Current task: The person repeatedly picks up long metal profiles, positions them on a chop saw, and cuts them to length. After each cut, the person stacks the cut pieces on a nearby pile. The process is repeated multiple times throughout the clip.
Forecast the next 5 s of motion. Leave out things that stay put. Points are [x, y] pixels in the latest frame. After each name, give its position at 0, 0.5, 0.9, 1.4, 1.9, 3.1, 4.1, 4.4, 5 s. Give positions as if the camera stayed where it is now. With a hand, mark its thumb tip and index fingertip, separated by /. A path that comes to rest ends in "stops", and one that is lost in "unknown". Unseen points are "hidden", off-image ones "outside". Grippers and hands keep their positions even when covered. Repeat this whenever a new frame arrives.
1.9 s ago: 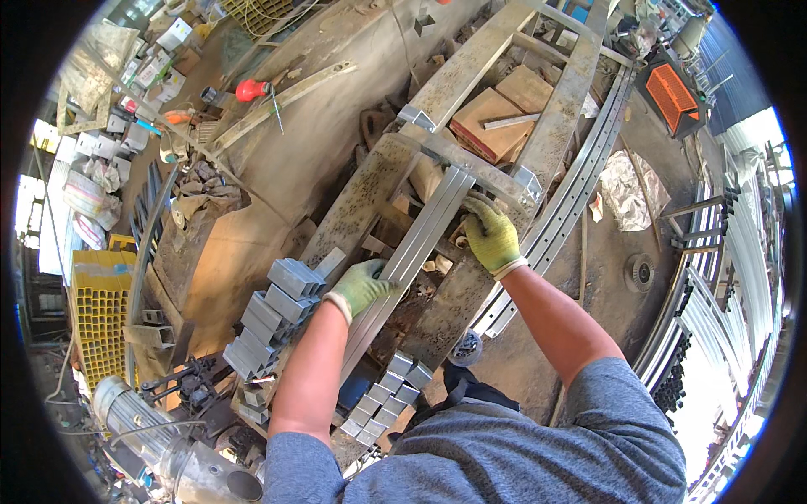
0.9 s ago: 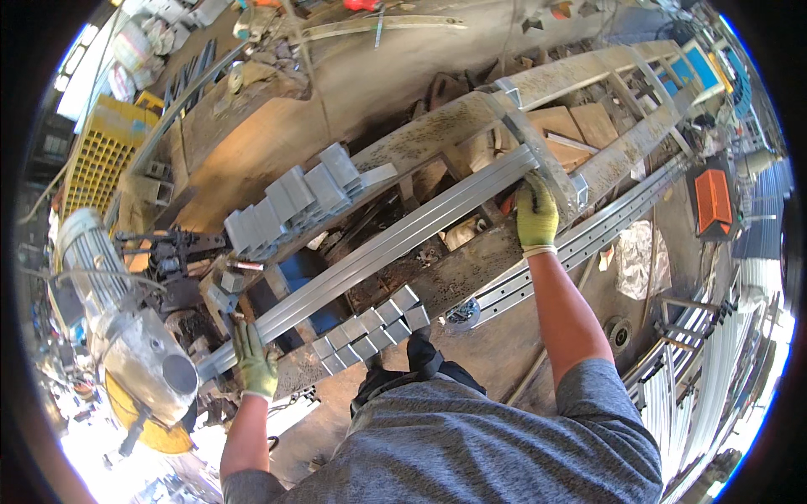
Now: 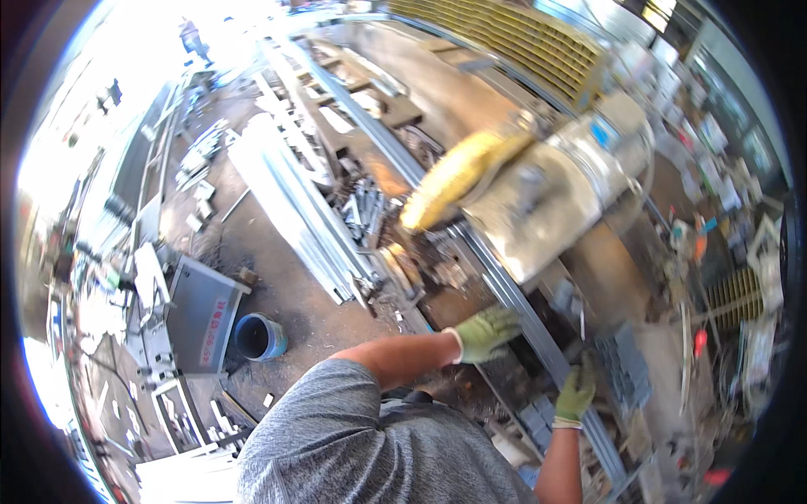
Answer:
long bundle of square metal tubes: [504, 290] [450, 213] [433, 196] [468, 243] [474, 247] [466, 245] [462, 237] stops
left hand: [500, 353]/[517, 327] [325, 269]/[323, 266] [366, 277]/[365, 272] [367, 271]/[365, 274] [375, 277]/[371, 280] [376, 271]/[368, 266] stops
right hand: [577, 370]/[584, 356] [519, 318]/[545, 302] [519, 319]/[546, 304] [516, 324]/[543, 307] [518, 328]/[545, 310] [513, 319]/[540, 304] stops

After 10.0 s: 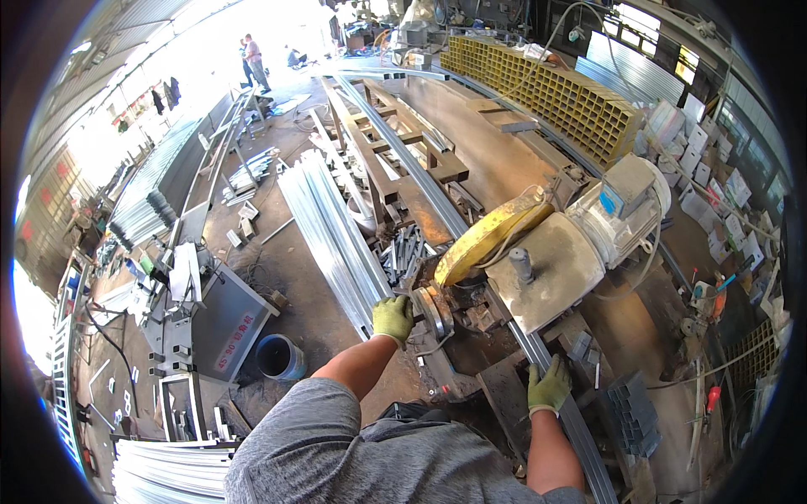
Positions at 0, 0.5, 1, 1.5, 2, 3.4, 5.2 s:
long bundle of square metal tubes: [489, 292] [491, 292] [468, 213] [472, 212] [457, 218] [480, 208] [466, 217]

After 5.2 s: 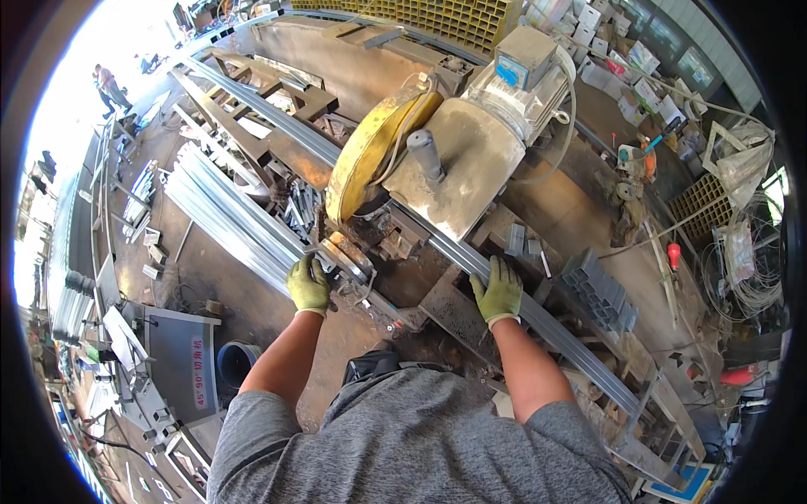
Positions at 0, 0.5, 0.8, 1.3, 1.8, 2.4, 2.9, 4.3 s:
long bundle of square metal tubes: [325, 151] [319, 96] stops
short bundle of square metal tubes: hidden [528, 310] [535, 315] [549, 331] [555, 339] [624, 394] outside outside
left hand: [315, 260]/[313, 256] [286, 239]/[282, 243] [301, 272]/[308, 266] [474, 286]/[496, 257] [467, 285]/[488, 264] [556, 340]/[576, 325] [529, 401]/[585, 393] outside
right hand: [472, 275]/[495, 254] [473, 279]/[496, 256] [493, 291]/[519, 272] [604, 367]/[601, 366] [606, 377]/[599, 370] [652, 424]/[650, 407] outside outside

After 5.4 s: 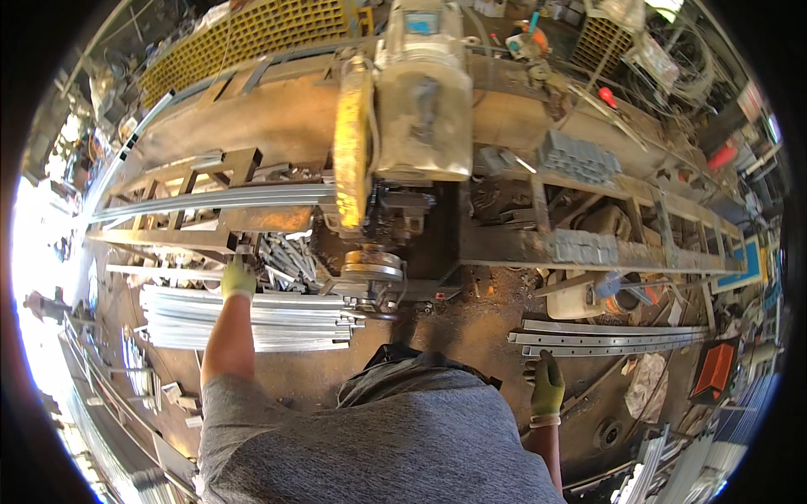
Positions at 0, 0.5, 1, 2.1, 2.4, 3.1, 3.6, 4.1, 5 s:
long bundle of square metal tubes: [227, 198] [243, 202] [263, 201] [447, 194] [446, 209] [498, 209] [548, 220] [585, 225] [573, 224]
left hand: [251, 268]/[242, 254] [263, 195]/[265, 189] [279, 210]/[285, 186] [463, 240]/[464, 213] [461, 221]/[461, 193] [564, 228]/[571, 200] [561, 230]/[568, 202] [595, 233]/[602, 206] [608, 225]/[600, 220]
right hand: [541, 362]/[539, 352] [513, 345]/[516, 336] [483, 307]/[488, 298] [532, 310]/[533, 305] [563, 326]/[563, 323] [628, 278]/[636, 266] [622, 282]/[634, 266] stops

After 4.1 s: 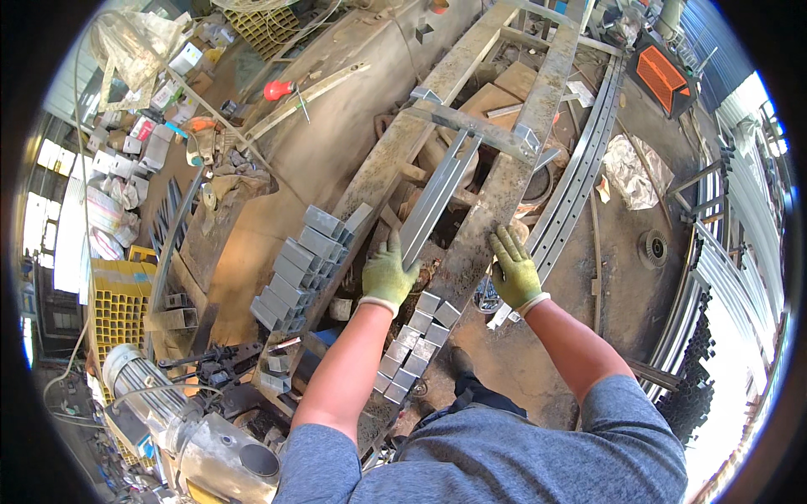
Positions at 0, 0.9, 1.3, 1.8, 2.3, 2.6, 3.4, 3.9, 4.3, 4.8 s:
long bundle of square metal tubes: [406, 249] [400, 252] [393, 263] [384, 282] [325, 397] [273, 475] stops
left hand: [416, 265]/[389, 231] [419, 235]/[409, 228] [392, 287]/[367, 255] [371, 343]/[356, 308] [353, 373]/[321, 354] [362, 451]/[336, 440] outside [360, 498]/[368, 498] [358, 499]/[366, 499] [360, 499]/[359, 499]
right hand: [499, 264]/[492, 237] [497, 267]/[491, 238] [497, 267]/[489, 238] [497, 268]/[492, 233] [505, 247]/[499, 211] [491, 231]/[482, 201] [392, 419]/[370, 406] [393, 408]/[371, 395] [387, 402]/[366, 389] [394, 410]/[373, 397]

